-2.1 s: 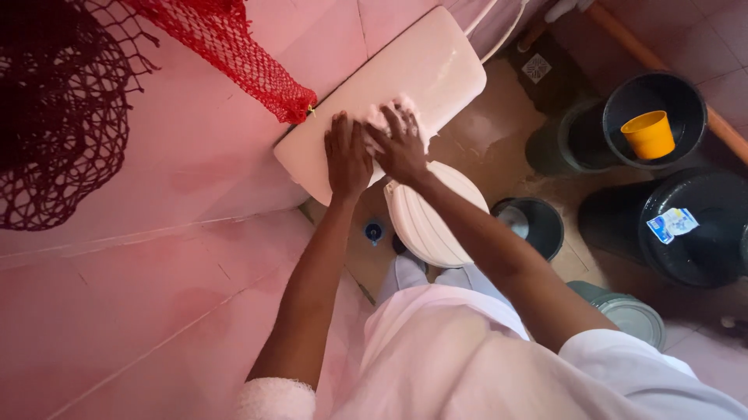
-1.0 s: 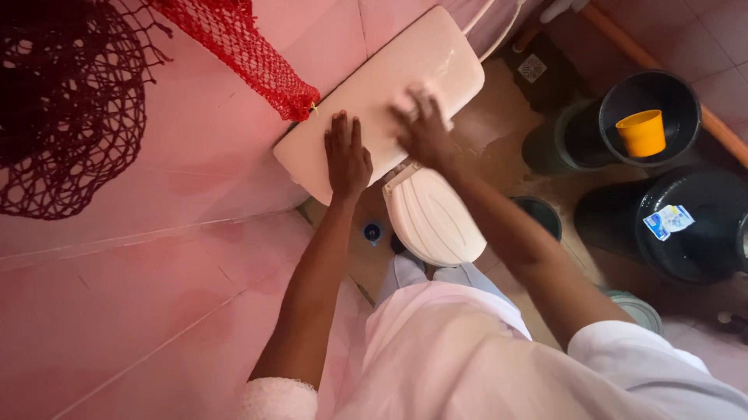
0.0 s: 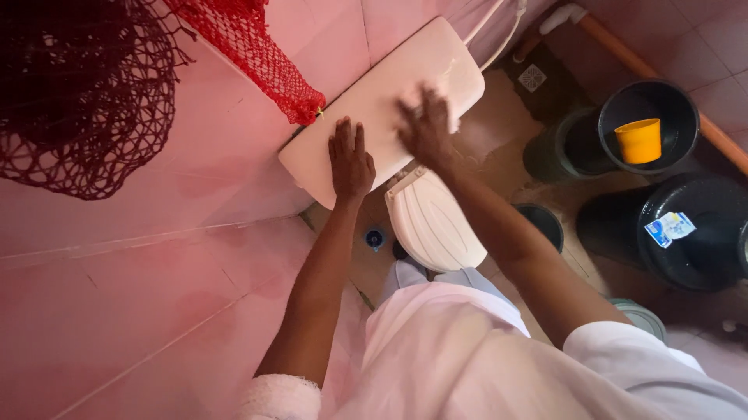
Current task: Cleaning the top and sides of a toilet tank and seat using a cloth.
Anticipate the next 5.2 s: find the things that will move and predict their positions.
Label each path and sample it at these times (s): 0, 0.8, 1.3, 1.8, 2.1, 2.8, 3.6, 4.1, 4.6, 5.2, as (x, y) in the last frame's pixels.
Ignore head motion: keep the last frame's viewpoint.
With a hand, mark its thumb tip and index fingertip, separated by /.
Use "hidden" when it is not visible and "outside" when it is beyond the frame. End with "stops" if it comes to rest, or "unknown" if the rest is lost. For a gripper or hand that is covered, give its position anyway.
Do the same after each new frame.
pale pink cloth: (428, 110) (425, 121) (419, 131) (444, 104) (444, 105) (461, 96) (466, 72) (376, 122) (434, 100) (415, 91)
right hand: (397, 130)/(397, 99) (398, 152)/(396, 117) (406, 140)/(398, 114) (412, 134)/(416, 106) (422, 112)/(432, 84) (429, 107)/(450, 81) (438, 80)/(458, 49) (374, 139)/(364, 113) (422, 123)/(420, 104) (404, 101)/(398, 81)

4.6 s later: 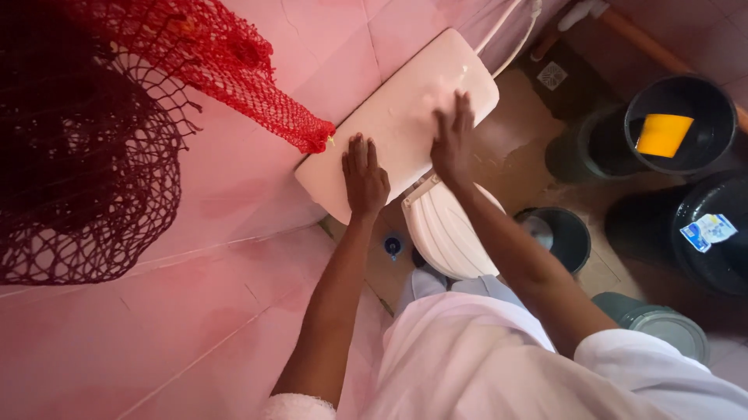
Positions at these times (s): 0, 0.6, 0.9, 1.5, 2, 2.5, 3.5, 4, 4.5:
pale pink cloth: (446, 111) (427, 101) (451, 105) (466, 84) (401, 150) (479, 97) (482, 77) (402, 153) (475, 98)
right hand: (434, 134)/(432, 115) (416, 112)/(409, 93) (436, 121)/(437, 103) (436, 98)/(442, 76) (409, 158)/(394, 146) (475, 113)/(465, 94) (456, 82)/(461, 66) (388, 172)/(384, 157) (457, 112)/(458, 91)

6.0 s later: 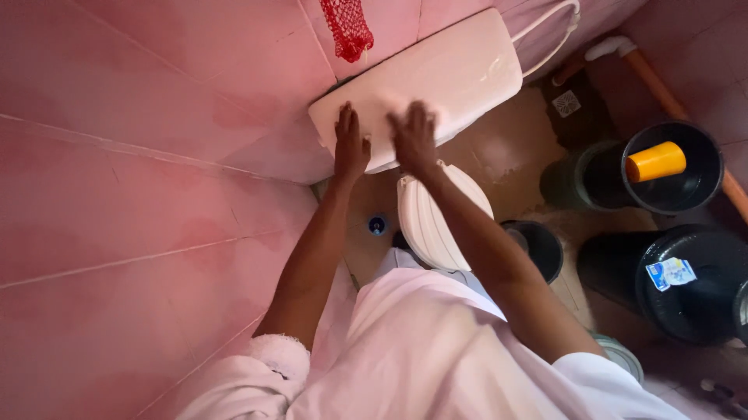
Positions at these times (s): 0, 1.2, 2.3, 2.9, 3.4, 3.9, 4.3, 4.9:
pale pink cloth: (411, 118) (395, 122) (425, 105) (373, 119) (448, 88) (376, 135) (475, 87) (371, 126)
left hand: (367, 137)/(353, 108) (351, 143)/(351, 121) (349, 143)/(352, 120) (344, 132)/(340, 112) (345, 137)/(343, 112) (352, 136)/(345, 114) (358, 140)/(352, 119) (352, 133)/(347, 113)
right hand: (395, 133)/(389, 113) (382, 149)/(378, 126) (409, 120)/(410, 111) (367, 140)/(361, 115) (427, 107)/(435, 80) (378, 169)/(360, 142) (462, 107)/(462, 80) (365, 158)/(356, 125)

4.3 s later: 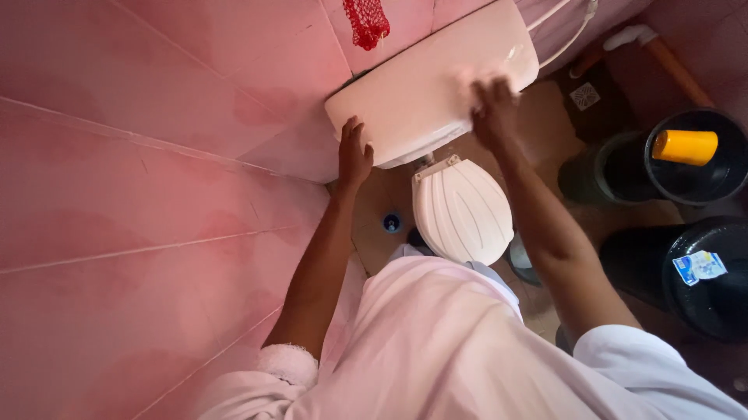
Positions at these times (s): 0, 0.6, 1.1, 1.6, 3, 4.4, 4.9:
pale pink cloth: (486, 89) (381, 129) (434, 72) (378, 135) (494, 82) (422, 108) (490, 97)
left hand: (368, 143)/(362, 122) (362, 136)/(357, 116) (363, 139)/(356, 116) (358, 135)/(334, 120) (408, 153)/(380, 112) stops
right hand: (473, 109)/(473, 81) (375, 161)/(366, 128) (417, 99)/(417, 67) (377, 165)/(359, 137) (469, 99)/(478, 70) (405, 124)/(406, 102) (454, 105)/(484, 90)

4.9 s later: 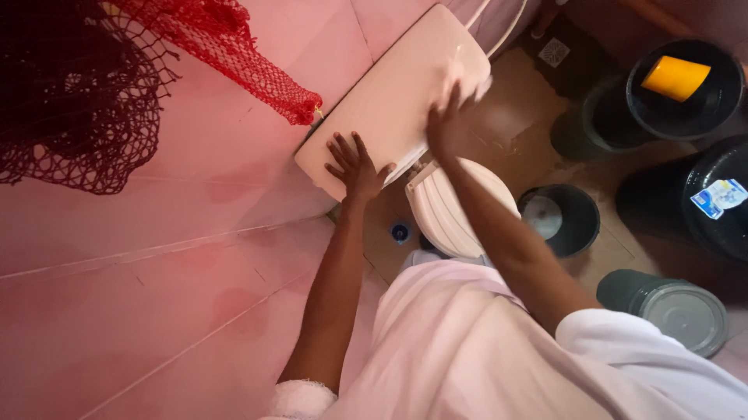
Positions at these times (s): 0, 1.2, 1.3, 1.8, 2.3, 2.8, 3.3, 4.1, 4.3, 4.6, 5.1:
pale pink cloth: (460, 89) (403, 139) (414, 129) (444, 99) (437, 101) (410, 135) (458, 84) (393, 106) (426, 69) (432, 101) (386, 103)
left hand: (394, 165)/(351, 132) (385, 168)/(353, 138) (387, 164)/(353, 138) (389, 164)/(355, 136) (386, 160)/(353, 131) (382, 157)/(353, 129) (372, 151)/(348, 126) (366, 153)/(349, 128) stops
right hand: (427, 107)/(453, 83) (387, 169)/(390, 133) (389, 162)/(401, 123) (443, 121)/(425, 90) (420, 134)/(417, 104) (390, 160)/(389, 129) (442, 115)/(439, 94) (380, 132)/(375, 105) (407, 92)/(417, 51) (418, 113)/(421, 95) (372, 123)/(366, 106)

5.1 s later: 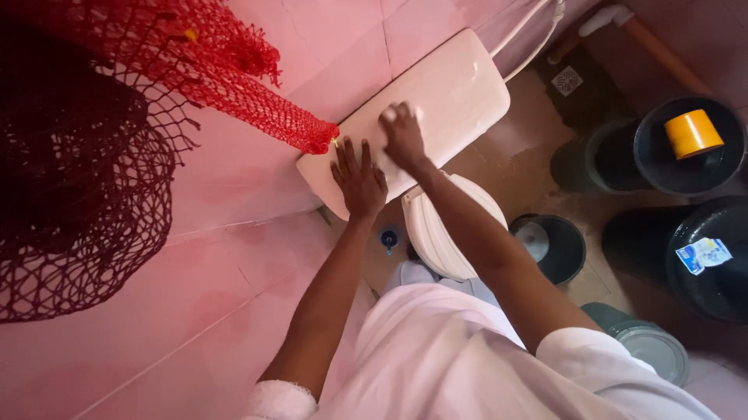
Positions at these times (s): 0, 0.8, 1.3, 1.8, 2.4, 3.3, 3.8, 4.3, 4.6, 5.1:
pale pink cloth: (400, 118) (399, 138) (471, 101) (383, 133) (452, 74) (414, 100) (477, 93) (405, 153) (479, 102) (396, 135)
right hand: (383, 136)/(379, 119) (383, 142)/(397, 123) (399, 135)/(403, 116) (378, 142)/(377, 116) (441, 99)/(439, 61) (406, 109)/(399, 96) (451, 93)/(459, 76) (395, 168)/(392, 158) (467, 114)/(471, 87) (384, 147)/(379, 133)

